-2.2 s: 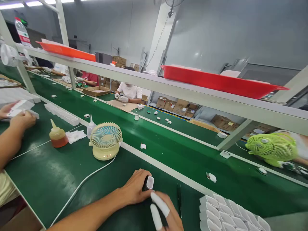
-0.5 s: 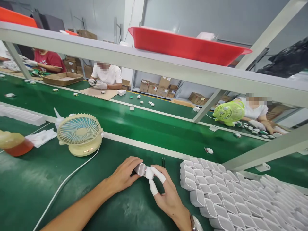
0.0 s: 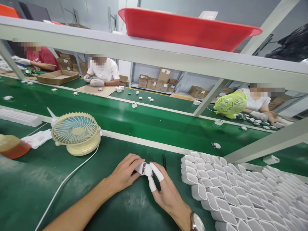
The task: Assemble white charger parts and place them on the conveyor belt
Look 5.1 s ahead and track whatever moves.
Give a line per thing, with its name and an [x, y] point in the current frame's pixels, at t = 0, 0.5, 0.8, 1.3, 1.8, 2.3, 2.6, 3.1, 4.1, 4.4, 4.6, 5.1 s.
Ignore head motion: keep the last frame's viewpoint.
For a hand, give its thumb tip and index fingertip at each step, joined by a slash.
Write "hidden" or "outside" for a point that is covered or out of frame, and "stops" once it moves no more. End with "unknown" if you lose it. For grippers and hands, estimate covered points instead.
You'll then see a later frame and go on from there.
left hand: [141, 170]/[145, 161] [141, 170]/[146, 161] [141, 173]/[146, 163] [142, 174]/[143, 164] [143, 174]/[144, 172] [144, 174]/[145, 173] [144, 174]/[144, 169] stops
right hand: [154, 178]/[151, 162] [152, 179]/[151, 162] [148, 180]/[149, 161] [150, 177]/[146, 164] [152, 178]/[145, 169] [152, 179]/[145, 169] [151, 178]/[147, 166] [151, 177]/[149, 165] [151, 177]/[148, 168] stops

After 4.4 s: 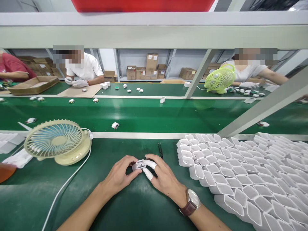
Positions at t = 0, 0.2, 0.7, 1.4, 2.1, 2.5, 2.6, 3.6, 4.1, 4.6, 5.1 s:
right hand: [147, 167]/[143, 160] [147, 168]/[142, 161] [146, 171]/[142, 162] [147, 168]/[141, 162] [146, 169]/[143, 162] [147, 168]/[143, 163] [147, 168]/[145, 165] [146, 167]/[145, 166] [147, 168]/[144, 165] [146, 170]/[142, 163] [147, 171]/[140, 161]

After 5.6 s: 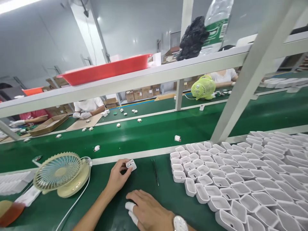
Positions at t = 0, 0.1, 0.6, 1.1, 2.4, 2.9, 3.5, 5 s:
white hollow charger shell: [131, 166] [131, 154] [138, 145] [140, 143] [153, 140] [149, 142] [158, 143] [158, 143]
white hollow charger shell: [179, 176] [179, 176] [179, 176] [179, 176] [179, 176] [179, 176] [181, 177] [126, 174]
left hand: [130, 165]/[130, 160] [130, 154]/[128, 150] [147, 149]/[145, 153] [153, 147]/[153, 143] [149, 140]/[148, 138] [148, 140]/[145, 139] [180, 183]/[181, 182] [120, 172]/[122, 164]
right hand: [132, 213]/[128, 209] [133, 214]/[129, 208] [134, 218]/[134, 210] [134, 217]/[133, 210] [134, 220]/[133, 209] [134, 221]/[134, 210] [135, 216]/[134, 209] [133, 199]/[127, 198]

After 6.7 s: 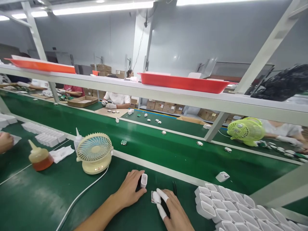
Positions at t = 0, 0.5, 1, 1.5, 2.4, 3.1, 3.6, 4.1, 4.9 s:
white hollow charger shell: [144, 180] [142, 179] [146, 182] [149, 190] [150, 193] [151, 196] [153, 200] stops
white charger insert with circuit board: [156, 197] [161, 197] [162, 195] [164, 192] [162, 190] [166, 191] [169, 202] hidden hidden
left hand: [143, 187]/[146, 172] [145, 188]/[146, 171] [147, 192]/[149, 175] [148, 191]/[153, 181] [149, 193]/[155, 183] [150, 196]/[157, 186] [153, 204]/[159, 193] [156, 207]/[156, 198] [154, 201]/[157, 201]

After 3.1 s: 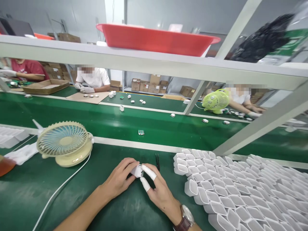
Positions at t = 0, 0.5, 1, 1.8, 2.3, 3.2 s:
left hand: [135, 172]/[140, 162] [138, 178]/[142, 168] [140, 179]/[140, 172] [138, 175]/[140, 175] [138, 176]/[139, 171] [137, 174]/[139, 174]

